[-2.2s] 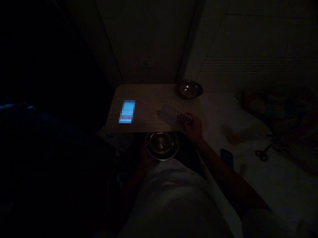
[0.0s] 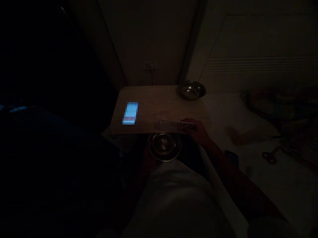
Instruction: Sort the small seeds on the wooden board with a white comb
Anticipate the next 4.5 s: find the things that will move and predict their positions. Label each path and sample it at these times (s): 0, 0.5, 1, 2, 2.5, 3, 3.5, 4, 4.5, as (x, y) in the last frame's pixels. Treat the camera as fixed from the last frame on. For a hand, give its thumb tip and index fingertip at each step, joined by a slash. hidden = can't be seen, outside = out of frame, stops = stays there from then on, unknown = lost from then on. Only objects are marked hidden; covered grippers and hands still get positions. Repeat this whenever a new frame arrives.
white comb: (175, 126) (178, 123) (173, 118) (168, 119) (162, 121) (162, 123) (162, 123) (161, 125) (162, 127)
left hand: (150, 142)/(155, 139) (150, 142)/(155, 139) (151, 142)/(155, 139) (149, 142)/(153, 139) (144, 143)/(147, 138) stops
right hand: (181, 128)/(179, 126) (184, 125)/(183, 123) (178, 121)/(177, 118) (173, 122)/(171, 119) (169, 123)/(166, 121) (170, 126)/(166, 123) (170, 126)/(166, 123) (168, 127)/(165, 125) (169, 128)/(166, 126)

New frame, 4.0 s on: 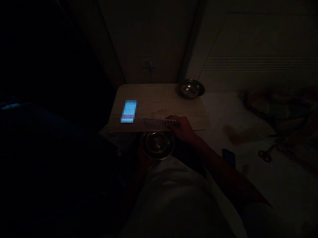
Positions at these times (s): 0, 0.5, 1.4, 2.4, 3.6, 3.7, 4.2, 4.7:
white comb: (160, 124) (161, 125) (165, 118) (169, 109) (166, 112) stops
right hand: (167, 125)/(164, 123) (168, 126)/(166, 125) (170, 122)/(169, 120) (173, 112)/(173, 110) (171, 114)/(170, 112) (171, 113)/(170, 112) stops

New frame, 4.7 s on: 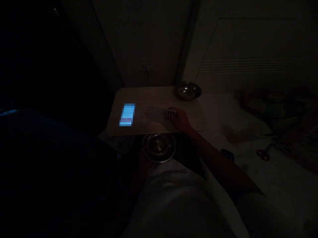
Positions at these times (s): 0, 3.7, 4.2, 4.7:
white comb: (161, 114) (160, 122) (159, 125) (181, 115)
right hand: (166, 116)/(165, 114) (166, 125)/(165, 123) (165, 127)/(164, 125) (186, 117)/(186, 115)

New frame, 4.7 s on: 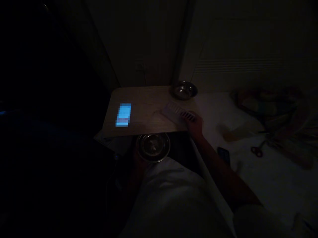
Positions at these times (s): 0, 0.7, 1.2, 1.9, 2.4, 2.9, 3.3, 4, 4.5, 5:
white comb: (178, 114) (153, 124) (158, 115) (165, 109) (166, 112) (160, 106) (165, 112) (166, 113) stops
left hand: (138, 145)/(144, 141) (143, 146)/(145, 143) stops
right hand: (183, 117)/(183, 114) (157, 127)/(159, 125) (163, 117)/(164, 115) (171, 110)/(170, 108) (172, 113)/(170, 112) (165, 106)/(163, 104) (172, 113)/(169, 112) (172, 114)/(170, 113) (172, 117)/(170, 115) (171, 117)/(168, 115)

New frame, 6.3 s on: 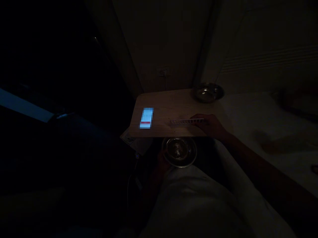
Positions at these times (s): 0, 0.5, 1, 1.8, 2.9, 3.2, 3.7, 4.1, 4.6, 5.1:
white comb: (188, 122) (188, 124) (188, 124) (188, 127) (191, 128) (188, 132) (185, 138) (191, 130) (181, 121) (192, 116)
left hand: (168, 152)/(165, 149) (168, 151)/(167, 147) (167, 151)/(166, 147) (164, 147)/(168, 146) stops
right hand: (193, 124)/(190, 122) (193, 125)/(190, 123) (194, 126)/(190, 124) (193, 129)/(189, 127) (196, 131)/(192, 129) (196, 133)/(189, 131) (195, 138)/(188, 137) (196, 131)/(196, 129) (187, 123)/(188, 122) (197, 117)/(196, 115)

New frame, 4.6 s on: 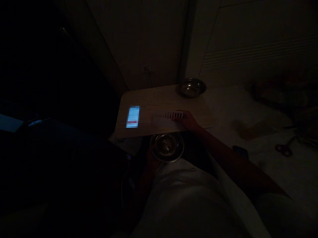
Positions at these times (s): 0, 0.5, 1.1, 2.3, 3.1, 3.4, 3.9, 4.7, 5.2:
white comb: (167, 118) (177, 112) (174, 114) (168, 118) (169, 120) (171, 121) (170, 122) (171, 123) (174, 124)
right hand: (173, 119)/(174, 118) (181, 112)/(181, 111) (180, 115)/(178, 113) (174, 118)/(172, 116) (175, 121)/(173, 119) (177, 122)/(176, 120) (176, 123)/(175, 121) (176, 124)/(175, 122) (179, 125)/(178, 123)

